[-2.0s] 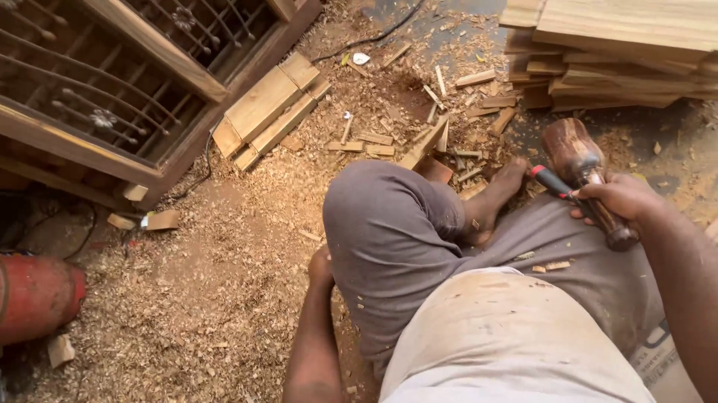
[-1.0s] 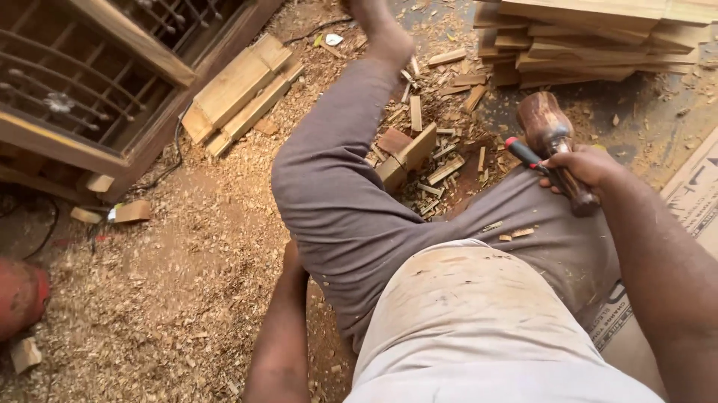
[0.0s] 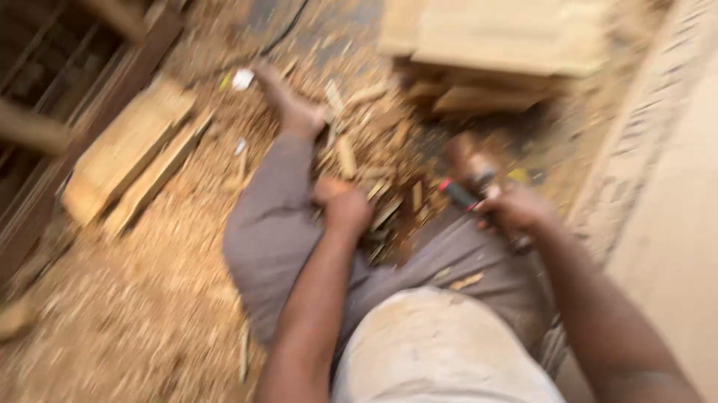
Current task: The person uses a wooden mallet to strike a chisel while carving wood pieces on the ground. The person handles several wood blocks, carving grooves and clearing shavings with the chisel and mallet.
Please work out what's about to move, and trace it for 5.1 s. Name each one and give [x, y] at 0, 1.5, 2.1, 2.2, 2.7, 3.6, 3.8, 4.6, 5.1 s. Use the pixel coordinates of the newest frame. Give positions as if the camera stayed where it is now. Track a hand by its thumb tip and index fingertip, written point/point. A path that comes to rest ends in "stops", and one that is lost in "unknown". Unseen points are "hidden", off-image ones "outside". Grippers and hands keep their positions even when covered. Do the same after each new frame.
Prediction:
wooden mallet: [482, 179] [460, 190] [537, 184] [536, 185] [524, 174] [482, 218] [476, 210] [497, 187] [449, 164]
chisel with red and black handle: [460, 196] [433, 204] [387, 116] [387, 118] [380, 123] [353, 178] [338, 153] [355, 159] [352, 162]
notched wooden block: [375, 193] [342, 210] stops
left hand: [369, 198]/[362, 195] [432, 197]/[427, 183] [386, 117]/[389, 100] [386, 120]/[389, 102] [379, 121]/[387, 108] [349, 185]/[349, 164] [347, 164]/[337, 142] [380, 166]/[366, 153] [376, 170]/[363, 150]
right hand: [482, 208]/[482, 209] [456, 224]/[457, 201] [526, 210]/[527, 196] [536, 203]/[525, 202] [532, 179]/[514, 173] [476, 245]/[486, 214] [473, 237]/[482, 210] [481, 212]/[486, 206] [445, 185]/[448, 179]

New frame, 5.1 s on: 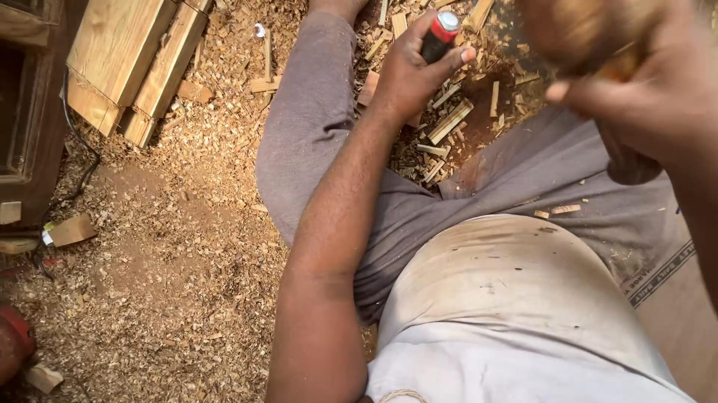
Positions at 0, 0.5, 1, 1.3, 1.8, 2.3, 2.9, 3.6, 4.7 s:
wooden mallet: [595, 50] [613, 49] [614, 38] [530, 69] [607, 97] [607, 98] [606, 100] [467, 86] [451, 123]
chisel with red and black handle: [436, 43] [427, 57] [428, 62] [430, 73] [382, 93] [370, 95] [370, 94] [376, 104] [397, 125]
left hand: [471, 56]/[454, 22] [465, 64]/[447, 50] [463, 74]/[448, 58] [457, 77]/[442, 57] [416, 93]/[398, 85] [411, 93]/[392, 95] [404, 90]/[388, 100] [418, 99]/[400, 95] [425, 127]/[417, 115]
right hand: [578, 86]/[583, 75] [570, 88]/[604, 35] [553, 88]/outside [539, 136]/[569, 37] [592, 147]/[624, 97] [592, 140]/[617, 101] [587, 146]/[620, 98] [515, 153]/[528, 38] [454, 200]/[482, 73]

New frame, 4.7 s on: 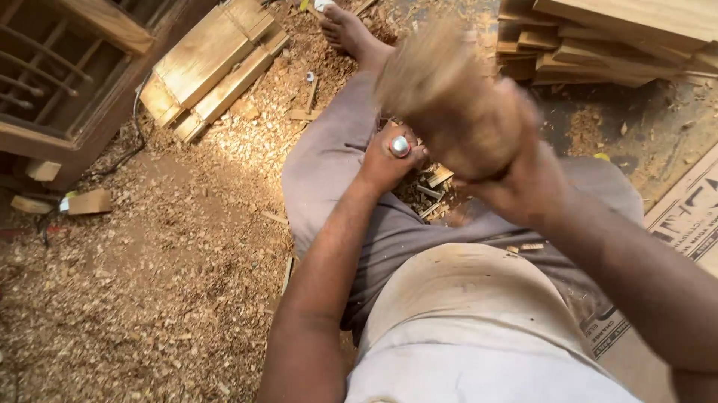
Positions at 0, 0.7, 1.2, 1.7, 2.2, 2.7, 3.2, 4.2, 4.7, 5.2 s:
wooden mallet: [454, 112] [521, 146] [553, 133] [599, 113] [559, 101] [579, 106] [565, 105] [521, 114] [613, 143] [561, 103]
chisel with red and black handle: [399, 148] [349, 106] [440, 80] [442, 85] [451, 87] [444, 87] [444, 90] [444, 95] [444, 89] [433, 87]
left hand: [422, 152]/[417, 142] [382, 92]/[375, 99] [459, 95]/[452, 59] [466, 100]/[456, 71] [475, 101]/[468, 80] [470, 101]/[460, 75] [471, 101]/[462, 82] [469, 104]/[460, 94] [469, 101]/[459, 86] [459, 95]/[447, 88]
right hand: [449, 173]/[478, 78] [521, 188]/[546, 134] [545, 162]/[560, 140] [603, 129]/[586, 136] [540, 127]/[562, 85] [567, 125]/[569, 113] [559, 127]/[564, 101] [516, 151]/[534, 102] [606, 129]/[600, 124] [548, 130]/[563, 91]

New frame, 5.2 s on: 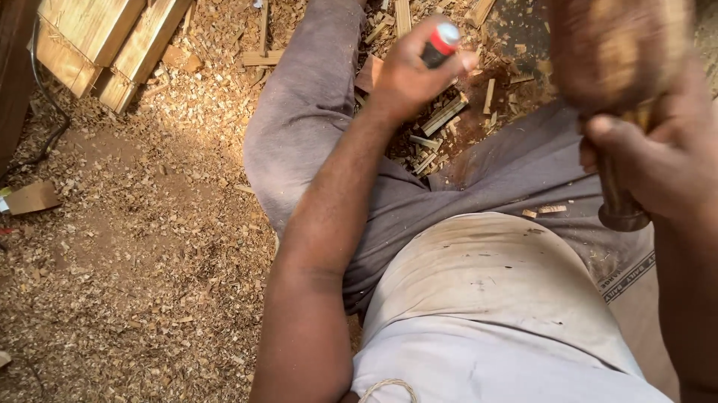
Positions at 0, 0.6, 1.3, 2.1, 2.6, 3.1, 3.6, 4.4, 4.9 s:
wooden mallet: [619, 81] [658, 98] [527, 89] [579, 109] [523, 93] [480, 110] [507, 111] [587, 93] [584, 93]
chisel with red and black handle: [438, 48] [444, 49] [444, 63] [397, 68] [409, 106] [340, 114] [447, 120] [555, 123] [550, 120]
notched wooden block: hidden hidden hidden [390, 137] [390, 137] [390, 137] [390, 137] [390, 137] [422, 123]
left hand: [473, 59]/[456, 48] [482, 60]/[464, 50] [484, 74]/[469, 44] [441, 72]/[418, 72] [447, 121]/[437, 98] [375, 98]/[372, 83] [473, 110]/[469, 111] [207, 108]/[204, 106] [298, 145]/[296, 142]
right hand: [597, 120]/[622, 60] [659, 130]/[635, 125] [537, 148]/[583, 67] [570, 163]/[598, 89] [524, 174]/[547, 80] [499, 175]/[521, 89] [495, 167]/[491, 120] [580, 129]/[579, 117] [582, 123]/[577, 106]

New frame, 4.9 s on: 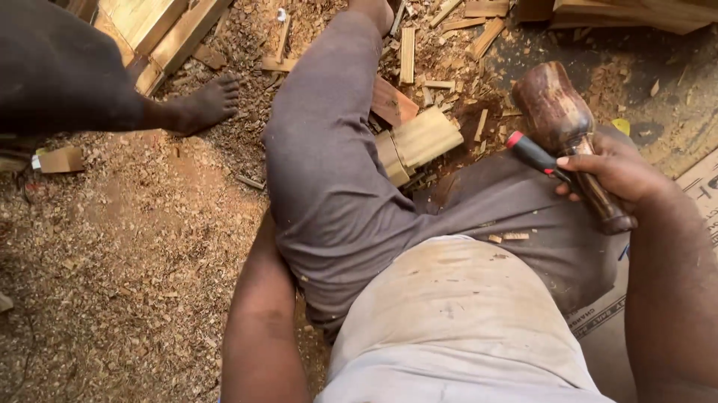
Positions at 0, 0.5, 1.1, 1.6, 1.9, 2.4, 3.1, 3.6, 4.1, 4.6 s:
wooden mallet: [568, 134] [567, 138] [563, 135] [569, 148] [561, 151] [555, 154] [561, 155] [575, 121] [576, 103] [578, 74]
chisel with red and black handle: [535, 156] [537, 158] [531, 157] [537, 162] [526, 167] [521, 171] [526, 167] [464, 80] [439, 68] [440, 72]
notched wooden block: [417, 143] [424, 150] [414, 113] [422, 113] [422, 113] [394, 120] [390, 130] hidden hidden hidden
left hand: [298, 149]/[297, 146] [285, 139]/[286, 136] [279, 135]/[281, 132] outside outside [430, 95]/[418, 93] [452, 107]/[443, 82] [458, 48]/[466, 51] [469, 86]/[458, 68] [468, 90]/[458, 67]
right hand: [563, 161]/[562, 146] [564, 166]/[562, 155] [561, 162]/[562, 152] [559, 171]/[557, 160] [550, 173]/[551, 160] [548, 176]/[548, 164] [546, 180]/[557, 156] [551, 168]/[559, 148] unknown

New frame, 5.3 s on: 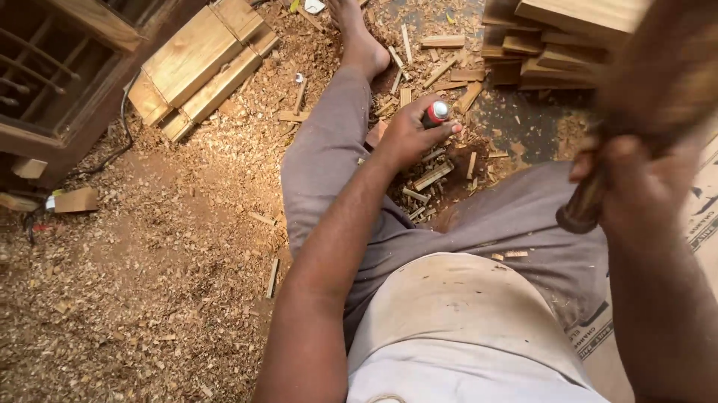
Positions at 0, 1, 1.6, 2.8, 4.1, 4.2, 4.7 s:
wooden mallet: [639, 101] [556, 165] [555, 162] [580, 112] [497, 112] [515, 121] [546, 154]
chisel with red and black handle: [434, 115] [399, 123] [406, 66] [437, 97] [429, 109] [420, 108] [365, 117]
left hand: [457, 129]/[447, 101] [424, 134]/[427, 124] [434, 74]/[412, 49] [459, 111]/[451, 90] [452, 122]/[438, 109] [446, 125]/[435, 110] [399, 118]/[383, 112]
right hand: [609, 145]/[627, 104] [546, 183]/[550, 175] [545, 178]/[547, 172] [555, 143]/[564, 126] [506, 155]/[522, 94] [519, 163]/[534, 106] [537, 179]/[549, 157]

